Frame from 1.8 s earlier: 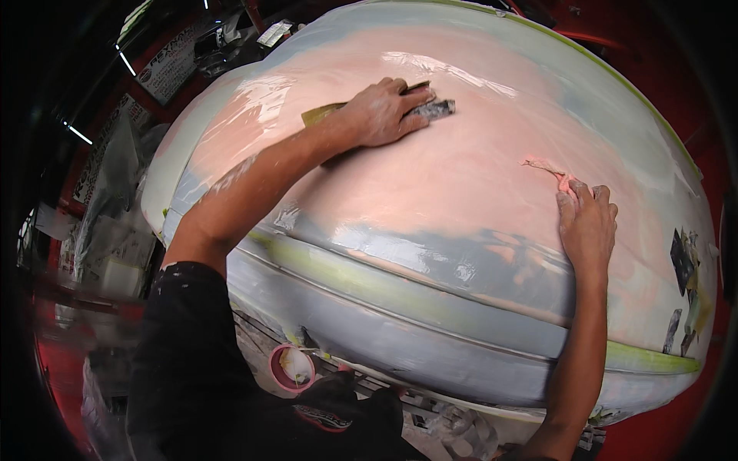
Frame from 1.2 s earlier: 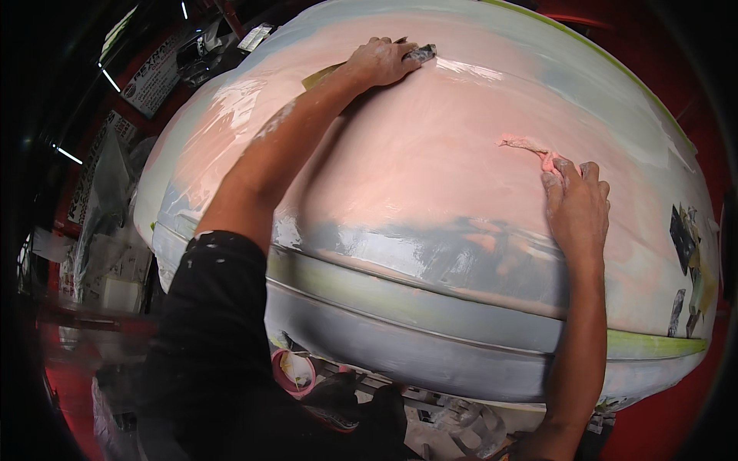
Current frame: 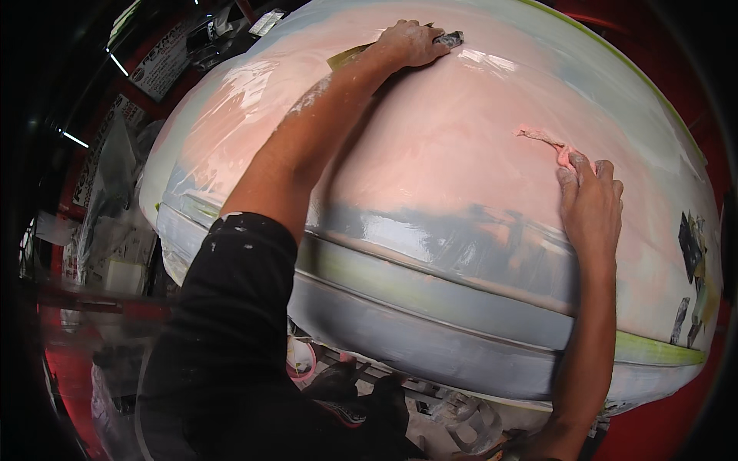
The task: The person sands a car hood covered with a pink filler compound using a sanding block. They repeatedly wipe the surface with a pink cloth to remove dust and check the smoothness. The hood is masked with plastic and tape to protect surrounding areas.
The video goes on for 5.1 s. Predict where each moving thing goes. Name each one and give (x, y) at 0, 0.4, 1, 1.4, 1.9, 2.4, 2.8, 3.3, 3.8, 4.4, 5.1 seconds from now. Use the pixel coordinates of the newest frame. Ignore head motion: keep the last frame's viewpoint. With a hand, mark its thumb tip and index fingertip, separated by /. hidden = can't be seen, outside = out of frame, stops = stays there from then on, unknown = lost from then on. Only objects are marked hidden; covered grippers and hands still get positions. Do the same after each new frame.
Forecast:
sanding block wrapped in sandpaper: (404, 47) (383, 78) (362, 72) (341, 133) (345, 125) (385, 107) (451, 78) (440, 79) (413, 123) (408, 138) (394, 155)
small pink cloth: (562, 153) (571, 160) (572, 160) (578, 164) (581, 162) (580, 162) (564, 150) (562, 150) (565, 150) (569, 152) (576, 157)
left hand: (447, 51)/(439, 33) (422, 83)/(424, 56) (404, 74)/(404, 49) (376, 154)/(383, 111) (378, 141)/(391, 104) (422, 127)/(435, 92) (494, 104)/(501, 80) (485, 98)/(487, 72) (459, 148)/(468, 111) (454, 163)/(466, 126) (428, 187)/(450, 150)
right hand: (567, 174)/(577, 157) (572, 180)/(582, 164) (574, 183)/(584, 166) (581, 185)/(589, 169) (585, 182)/(592, 170) (581, 180)/(590, 168) (568, 170)/(577, 158) (567, 170)/(575, 157) (568, 169)/(579, 160) (574, 166)/(586, 157) (579, 174)/(590, 164)

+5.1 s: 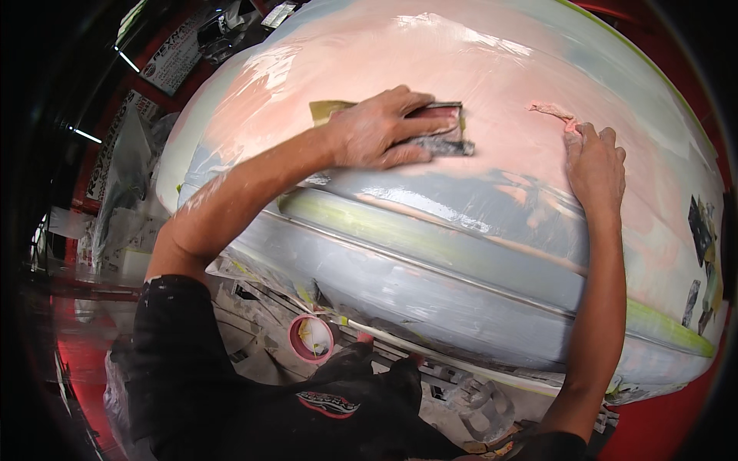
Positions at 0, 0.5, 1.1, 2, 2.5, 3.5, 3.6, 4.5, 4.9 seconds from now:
sanding block wrapped in sandpaper: (394, 129) (401, 121) (401, 100) (389, 109) (350, 125) (332, 115) (317, 131) (330, 42) (370, 63)
small pink cloth: (568, 123) (568, 124) (560, 121) (568, 128) (572, 128) (575, 125) (570, 126) (554, 117) (560, 124)
left hand: (428, 157)/(447, 121) (438, 145)/(455, 111) (433, 123)/(452, 92) (423, 134)/(433, 93) (384, 143)/(388, 100) (366, 128)/(367, 89) (348, 146)/(350, 104) (368, 36)/(355, 25) (409, 71)/(407, 40)
right hand: (573, 138)/(583, 130) (572, 139)/(583, 131) (565, 136)/(577, 127) (572, 141)/(581, 134) (577, 143)/(586, 134) (577, 139)/(589, 132) (571, 139)/(584, 135) (560, 132)/(569, 124) (564, 137)/(573, 131)

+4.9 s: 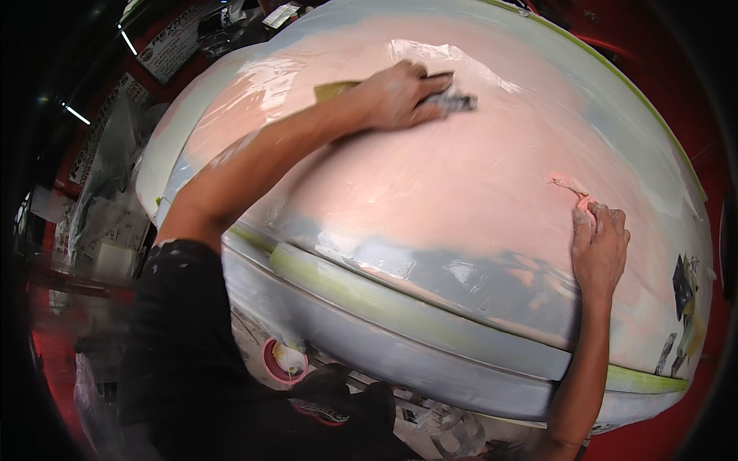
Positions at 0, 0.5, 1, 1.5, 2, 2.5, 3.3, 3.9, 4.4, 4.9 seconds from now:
sanding block wrapped in sandpaper: (400, 98) (405, 139) (409, 159) (440, 85) (275, 118) (268, 106) (272, 111) (267, 107) (274, 109) (269, 115)
small pink cloth: (581, 199) (587, 205) (591, 206) (586, 199) (588, 144) (369, 101) (565, 165) (366, 140) (637, 232) (630, 226)
left hand: (441, 115)/(443, 79) (438, 167)/(448, 125) (445, 190)/(453, 143) (481, 101)/(467, 76) (313, 96)/(294, 67) (304, 90)/(282, 57) (309, 95)/(286, 61) (303, 96)/(282, 59) (309, 100)/(293, 64) (303, 111)/(292, 67)
right hand: (583, 215)/(591, 207) (587, 220)/(595, 212) (589, 220)/(600, 213) (581, 214)/(593, 197) (578, 147)/(590, 151) (351, 135)/(364, 116) (550, 165)/(567, 160) (379, 184)/(384, 156) (634, 242)/(639, 249) (625, 231)/(631, 235)

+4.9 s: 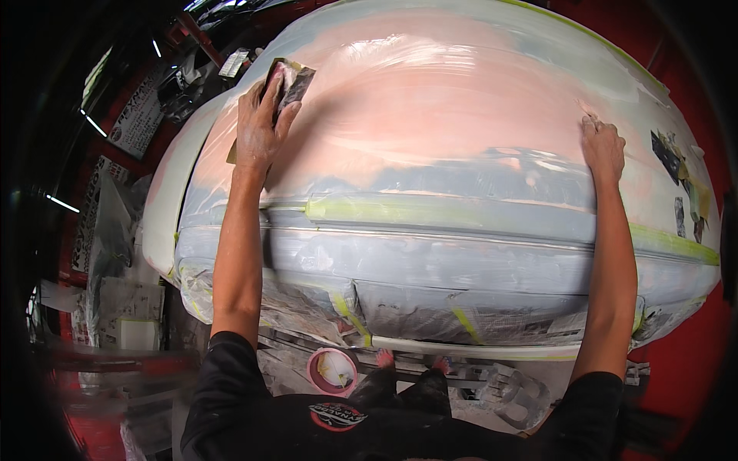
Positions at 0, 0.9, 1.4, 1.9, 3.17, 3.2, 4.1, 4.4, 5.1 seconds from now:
sanding block wrapped in sandpaper: (271, 113) outside (275, 406) (255, 367) (281, 364) (284, 365) (329, 181) (407, 92) (414, 93)
small pink cloth: (589, 116) (574, 113) (478, 104) (343, 122) (617, 154) (617, 153) (615, 170) (618, 172) (617, 179)
left hand: (297, 103)/(281, 73) outside (273, 393)/(254, 381) (262, 361)/(240, 342) (272, 350)/(266, 331) (274, 352)/(269, 333) (357, 181)/(345, 123) (439, 98)/(445, 69) (436, 109)/(448, 91)
right hand: (586, 121)/(595, 125) (572, 117)/(581, 117) (472, 122)/(472, 112) (340, 147)/(344, 125) (614, 164)/(616, 167) (613, 164)/(615, 167) (603, 189)/(608, 178) (611, 194)/(613, 181) (609, 204)/(613, 191)

